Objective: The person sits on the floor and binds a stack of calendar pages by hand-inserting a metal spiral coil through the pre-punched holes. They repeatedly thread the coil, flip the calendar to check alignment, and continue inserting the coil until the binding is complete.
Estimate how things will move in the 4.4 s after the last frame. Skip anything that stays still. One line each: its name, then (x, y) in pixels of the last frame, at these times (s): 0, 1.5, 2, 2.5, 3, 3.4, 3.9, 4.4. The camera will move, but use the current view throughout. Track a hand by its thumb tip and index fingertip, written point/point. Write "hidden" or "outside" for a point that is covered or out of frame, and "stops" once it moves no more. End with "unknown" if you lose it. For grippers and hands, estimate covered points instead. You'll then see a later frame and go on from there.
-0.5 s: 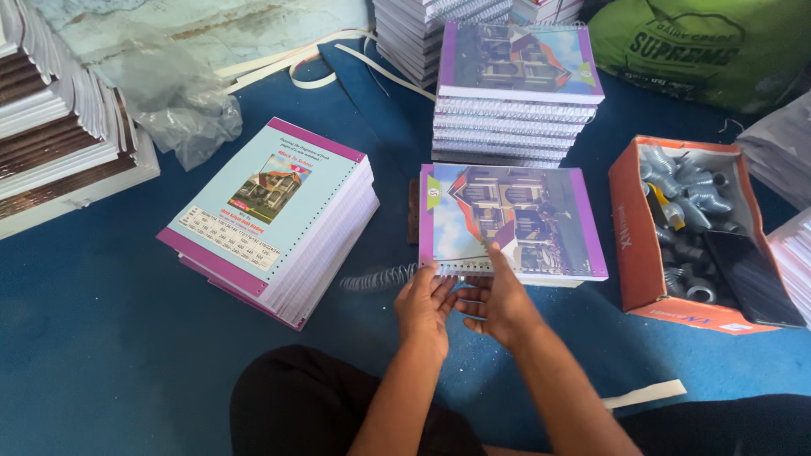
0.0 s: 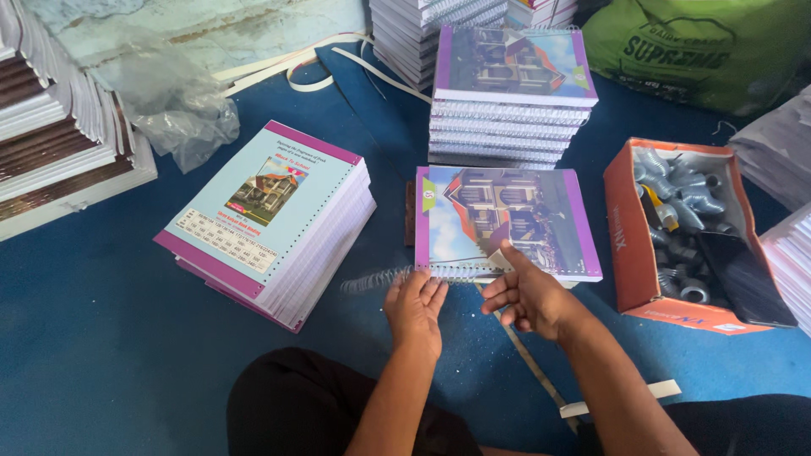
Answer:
left hand: (423, 267)/(417, 264) (422, 268)/(420, 263) (418, 263)/(419, 266) (427, 264)/(420, 272) (428, 263)/(429, 277) (422, 266)/(427, 268) (424, 272)/(410, 270) (425, 259)/(427, 272)
right hand: (506, 244)/(490, 296) (477, 266)/(461, 281) (463, 274)/(464, 267) (458, 278)/(461, 267) (472, 269)/(462, 274) (487, 265)/(468, 277) (488, 264)/(468, 273) (465, 276)/(470, 266)

